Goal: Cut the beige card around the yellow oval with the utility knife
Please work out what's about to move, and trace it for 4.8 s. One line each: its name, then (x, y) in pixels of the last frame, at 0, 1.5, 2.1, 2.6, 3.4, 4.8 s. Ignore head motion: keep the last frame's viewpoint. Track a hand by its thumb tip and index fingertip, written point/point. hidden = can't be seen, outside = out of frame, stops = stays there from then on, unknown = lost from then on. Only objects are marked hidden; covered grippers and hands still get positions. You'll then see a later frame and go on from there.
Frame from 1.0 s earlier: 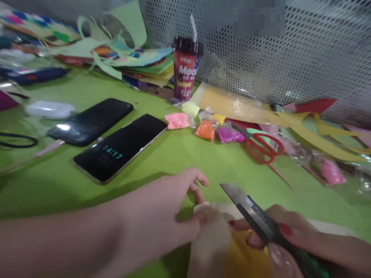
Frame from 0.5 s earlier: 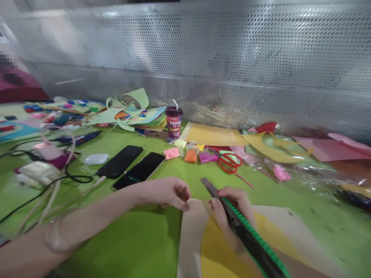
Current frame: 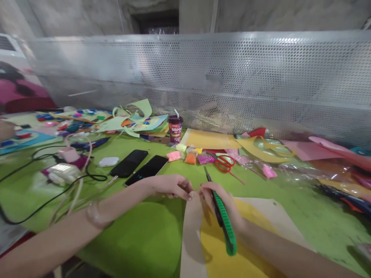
green and black utility knife: hidden (212, 206) (208, 212) (209, 213) hidden (211, 219)
beige card with yellow oval: (242, 246) (243, 253) stops
left hand: (193, 202)/(190, 197) (192, 204)/(186, 205) (193, 203)/(191, 199) stops

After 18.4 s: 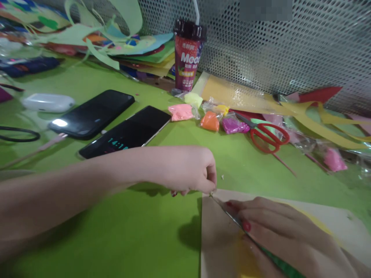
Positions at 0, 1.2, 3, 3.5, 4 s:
green and black utility knife: hidden outside hidden (258, 187) outside
beige card with yellow oval: (281, 251) outside outside outside (292, 271)
left hand: (211, 189)/(210, 192) (227, 199)/(214, 194) (238, 267)/(243, 225) (235, 227)/(234, 184) (242, 210)/(236, 165)

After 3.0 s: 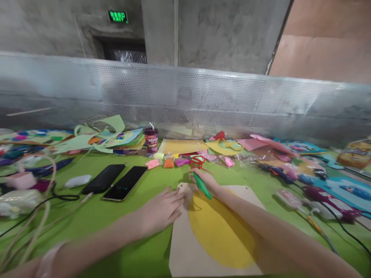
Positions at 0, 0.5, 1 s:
green and black utility knife: hidden (197, 185) (220, 219)
beige card with yellow oval: (219, 225) (221, 215) (210, 209)
left hand: (182, 211)/(186, 200) (177, 196)/(178, 183) (182, 191)/(180, 176)

